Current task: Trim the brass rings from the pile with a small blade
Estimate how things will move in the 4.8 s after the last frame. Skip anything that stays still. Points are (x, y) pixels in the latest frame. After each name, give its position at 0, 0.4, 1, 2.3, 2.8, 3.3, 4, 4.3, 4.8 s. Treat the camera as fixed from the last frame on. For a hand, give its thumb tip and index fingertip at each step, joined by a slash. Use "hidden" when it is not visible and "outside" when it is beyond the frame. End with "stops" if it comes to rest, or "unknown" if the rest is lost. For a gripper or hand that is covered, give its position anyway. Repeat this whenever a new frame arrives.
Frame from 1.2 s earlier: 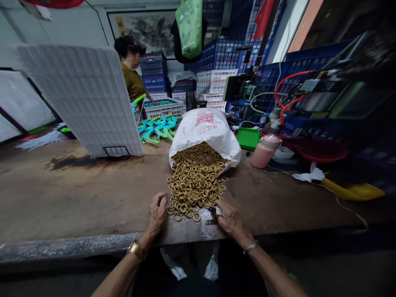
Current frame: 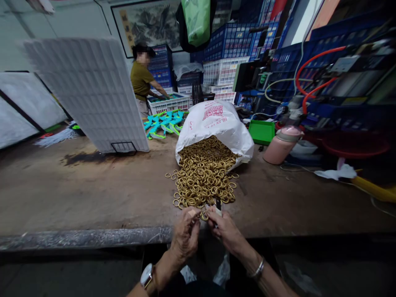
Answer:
small blade with white-wrapped handle: (218, 207) (208, 213) (205, 221) (207, 214) (203, 222) (203, 214) (202, 226) (196, 229) (201, 220)
brass ring: (204, 215) (197, 224) (196, 228) (193, 235) hidden hidden hidden hidden hidden
brass ring: hidden hidden hidden hidden (196, 222) (191, 221) (191, 222) (187, 225) (187, 234)
left hand: (196, 222)/(203, 213) (192, 226)/(199, 222) (197, 227)/(198, 237) (192, 231)/(193, 233) (194, 222)/(197, 225) (194, 224)/(195, 232) (187, 223)/(188, 232) (187, 224)/(187, 231) (186, 233)/(186, 244)
right hand: (207, 211)/(211, 218) (199, 218)/(202, 225) (197, 218)/(199, 229) (211, 217)/(209, 214) (204, 222)/(201, 221) (194, 215)/(196, 229) (196, 224)/(194, 229) (202, 236)/(192, 231) (207, 227)/(199, 221)

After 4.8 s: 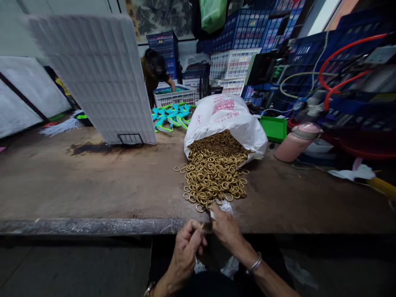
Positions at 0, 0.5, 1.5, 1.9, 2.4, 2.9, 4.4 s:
small blade with white-wrapped handle: (212, 214) (199, 215) (209, 211) (210, 208) (202, 219) (196, 198) (194, 197)
brass ring: (203, 227) (185, 241) hidden hidden hidden hidden hidden
brass ring: (200, 207) (199, 210) (197, 215) (197, 216) (194, 217) (182, 220) hidden
left hand: (202, 226)/(201, 237) (189, 219)/(192, 223) (199, 215)/(197, 222) (196, 216)/(197, 225) (193, 215)/(193, 224) (178, 214)/(182, 223) (182, 201)/(183, 209)
right hand: (219, 221)/(210, 215) (209, 219)/(202, 213) (200, 211)/(205, 220) (201, 210)/(203, 218) (209, 226)/(200, 223) (205, 202)/(198, 200) (185, 197)/(189, 206)

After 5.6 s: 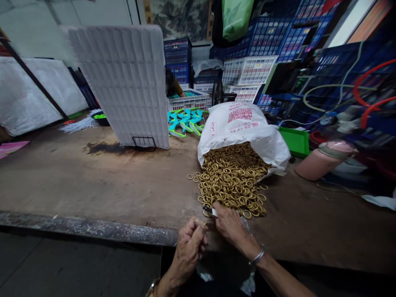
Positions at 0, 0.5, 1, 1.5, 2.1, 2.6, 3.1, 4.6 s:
small blade with white-wrapped handle: (212, 211) (196, 200) (197, 200) (210, 210) (214, 210) (203, 218) (186, 178) (214, 218)
brass ring: (204, 227) (190, 227) hidden hidden hidden hidden hidden hidden
bunch of brass rings: hidden (187, 239) hidden hidden hidden hidden (182, 236) (201, 242)
left hand: (204, 221)/(203, 231) (188, 219)/(193, 222) (189, 214)/(190, 218) (197, 213)/(197, 221) (199, 216)/(200, 225) (197, 217)/(197, 229) (184, 216)/(188, 220) (211, 238)/(211, 231)
right hand: (220, 217)/(213, 214) (204, 200)/(201, 199) (204, 205)/(200, 200) (200, 209)/(202, 217) (205, 210)/(207, 220) (214, 221)/(206, 217) (193, 183)/(191, 178) (209, 237)/(207, 233)

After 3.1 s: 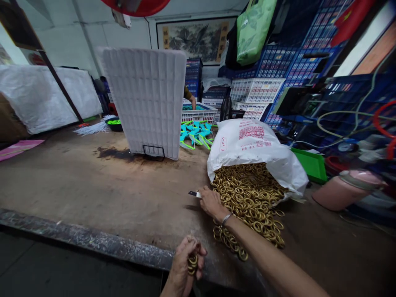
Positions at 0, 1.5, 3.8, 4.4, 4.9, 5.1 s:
small blade with white-wrapped handle: (196, 194) (229, 246) (253, 251) (263, 277) (264, 263) (263, 271)
bunch of brass rings: (192, 263) (215, 275) hidden hidden hidden hidden
brass ring: hidden hidden (241, 250) (242, 266) stops
left hand: (196, 240)/(198, 244) (226, 270)/(226, 262) outside (251, 273)/(249, 275) (254, 274)/(252, 281) (254, 276)/(252, 281)
right hand: (203, 200)/(200, 194) (224, 269)/(221, 264) (250, 254)/(252, 262) (250, 270)/(256, 285) (252, 264)/(249, 273) (249, 266)/(253, 278)

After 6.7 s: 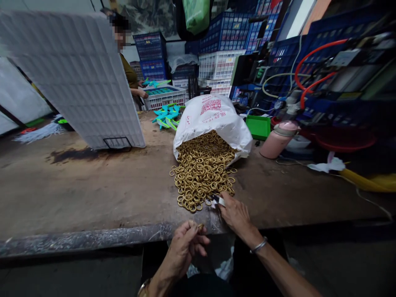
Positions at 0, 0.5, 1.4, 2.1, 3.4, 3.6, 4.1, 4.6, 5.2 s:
small blade with white-wrapped handle: (219, 200) (218, 203) (206, 219) (206, 217) (204, 211) (218, 202) (209, 199) (214, 201) (208, 214)
brass ring: (200, 227) (190, 238) hidden hidden hidden hidden hidden hidden hidden
brass ring: hidden hidden hidden hidden hidden hidden hidden (208, 204) (196, 213)
left hand: (198, 226)/(199, 231) (191, 218)/(193, 229) (193, 216)/(192, 224) (189, 213)/(190, 217) (194, 221)/(195, 230) (191, 219)/(194, 227) (188, 216)/(193, 217) (191, 216)/(193, 222) (193, 211)/(193, 213)
right hand: (224, 205)/(221, 200) (224, 205)/(220, 203) (197, 217)/(196, 219) (195, 213)/(198, 221) (214, 218)/(205, 213) (222, 207)/(216, 204) (211, 200)/(210, 196) (212, 201)/(209, 199) (198, 210)/(201, 220)

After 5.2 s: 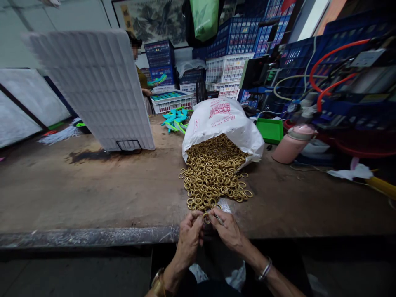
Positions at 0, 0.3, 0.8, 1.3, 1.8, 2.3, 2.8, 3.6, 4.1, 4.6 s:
small blade with white-wrapped handle: (218, 219) (217, 220) (216, 210) (216, 217) (216, 214) (216, 212) (209, 222) (223, 208) (221, 206) (227, 209)
brass ring: (207, 217) (205, 218) (206, 220) (204, 217) (205, 218) (205, 218) (202, 218) (193, 221) hidden hidden
small bunch of brass rings: hidden hidden hidden hidden hidden hidden hidden (189, 233) (193, 238) (198, 237)
left hand: (204, 215)/(204, 217) (202, 216)/(201, 222) (205, 220)/(206, 214) (204, 220)/(208, 222) (204, 218)/(204, 228) (205, 219)/(206, 227) (205, 220)/(202, 225) (193, 215)/(195, 216) (198, 219)/(199, 228) (204, 222)/(204, 219)
right hand: (209, 214)/(212, 224) (207, 216)/(208, 224) (207, 218)/(211, 224) (205, 213)/(210, 222) (207, 212)/(211, 223) (208, 210)/(211, 222) (218, 230)/(208, 225) (222, 210)/(221, 205) (223, 208)/(222, 205) (217, 206)/(220, 213)

